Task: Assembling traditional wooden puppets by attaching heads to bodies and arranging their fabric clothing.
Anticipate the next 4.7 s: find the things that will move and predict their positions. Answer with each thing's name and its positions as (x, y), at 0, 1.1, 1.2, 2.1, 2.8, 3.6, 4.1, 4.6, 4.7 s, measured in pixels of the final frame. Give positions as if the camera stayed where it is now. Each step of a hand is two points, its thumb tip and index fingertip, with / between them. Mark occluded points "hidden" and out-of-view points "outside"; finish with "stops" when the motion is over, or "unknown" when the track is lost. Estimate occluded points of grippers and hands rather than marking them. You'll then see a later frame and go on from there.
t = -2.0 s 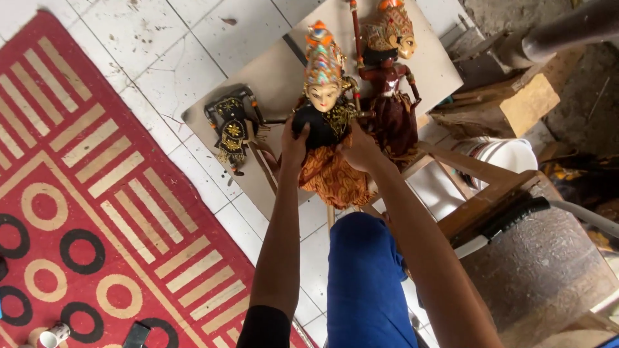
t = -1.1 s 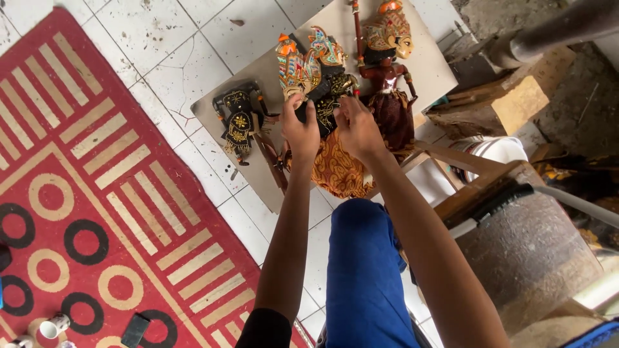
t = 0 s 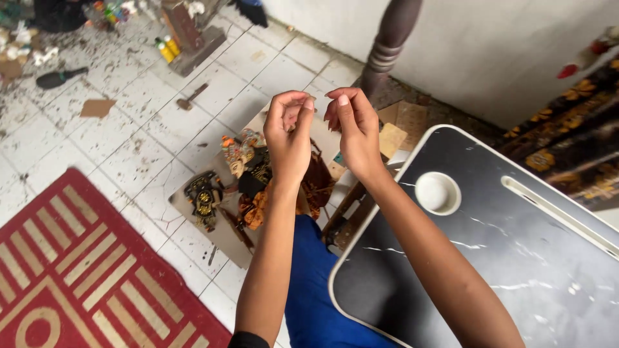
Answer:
left hand: (310, 103)/(305, 96) outside outside unknown
right hand: (343, 97)/(328, 98) outside outside unknown

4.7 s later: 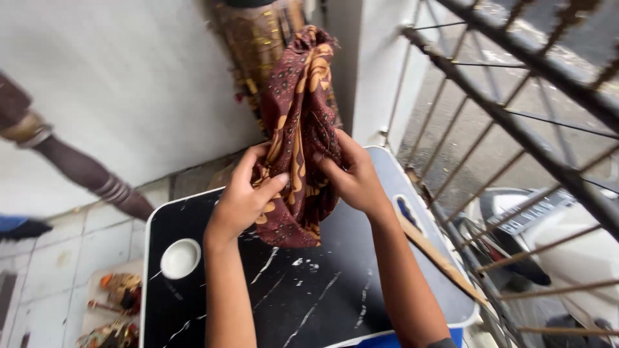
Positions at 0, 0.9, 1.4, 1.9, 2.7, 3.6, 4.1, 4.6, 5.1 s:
maroon and gold batik puppet skirt: (298, 143) (254, 175) (261, 175) (267, 159) (248, 171) (254, 183) (252, 159) (256, 166) (260, 168)
left hand: (287, 185)/(280, 160) (219, 165)/(222, 164) (238, 173)/(233, 166) (247, 227)/(250, 168) (183, 149)/(225, 150) (230, 159)/(238, 164) (198, 155)/(205, 158) (234, 155)/(229, 145) (217, 154)/(218, 146)
right hand: (316, 155)/(311, 136) (283, 141)/(284, 135) (290, 139)/(287, 130) (318, 119)/(322, 101) (303, 114)/(299, 127) (285, 129)/(288, 111) (293, 135)/(289, 126) (293, 126)/(285, 118) (298, 126)/(290, 118)

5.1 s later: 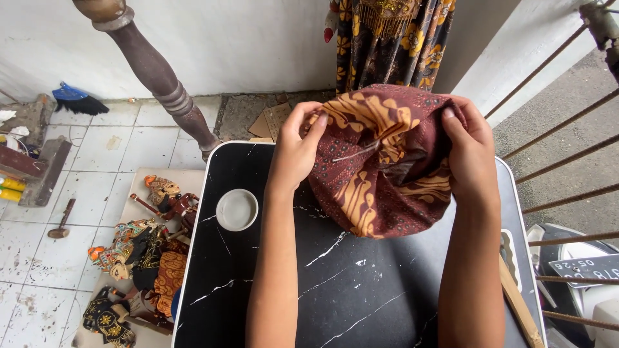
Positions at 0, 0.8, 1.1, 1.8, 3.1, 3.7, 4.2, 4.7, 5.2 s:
maroon and gold batik puppet skirt: (382, 159) (368, 212) (371, 211) (372, 212) (383, 203) (388, 201) (395, 205) (393, 199) (389, 192)
left hand: (324, 116)/(326, 105) (353, 176)/(341, 140) (331, 164)/(353, 149) (365, 154)/(361, 143) (373, 143)/(376, 121) (357, 137)/(367, 118) (377, 155)/(374, 121) (373, 157)/(382, 137) (380, 151)/(389, 117)
right hand: (443, 114)/(435, 98) (375, 215)/(375, 212) (390, 165)/(391, 138) (387, 172)/(362, 170) (387, 145)/(397, 144) (420, 145)/(416, 128) (428, 138)/(423, 123) (438, 130)/(431, 115) (414, 129)/(422, 115)

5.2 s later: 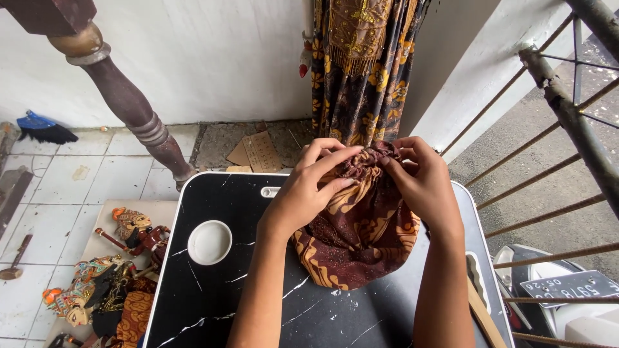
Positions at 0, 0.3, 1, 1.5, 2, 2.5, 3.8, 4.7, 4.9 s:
maroon and gold batik puppet skirt: (360, 220) (361, 219) (360, 222) (348, 209) (354, 207) (346, 171) (328, 191) (339, 219) (340, 222)
left hand: (350, 181)/(357, 150) (355, 186)/(354, 171) (349, 180)/(344, 192) (317, 158)/(316, 137) (350, 251)/(360, 216) (330, 168)/(334, 153) (270, 155)/(274, 132) (320, 184)/(304, 146) (319, 195)/(315, 151)
right hand: (380, 160)/(387, 147) (379, 159)/(379, 154) (389, 164)/(384, 157) (382, 250)/(379, 211) (369, 196)/(363, 190) (383, 164)/(389, 127) (364, 222)/(348, 217) (366, 248)/(359, 244) (372, 242)/(364, 240)

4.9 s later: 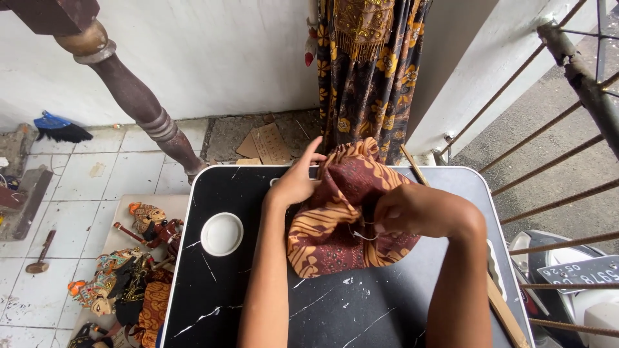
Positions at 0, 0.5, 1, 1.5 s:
maroon and gold batik puppet skirt: (348, 211) (353, 219) (364, 235) (354, 226)
left hand: (326, 185)/(321, 140) (325, 167)/(330, 162) (336, 170)/(348, 163) (334, 162)/(332, 141)
right hand: (380, 231)/(372, 229) (379, 212)/(363, 154) (379, 174)/(386, 164) (376, 202)/(352, 193)

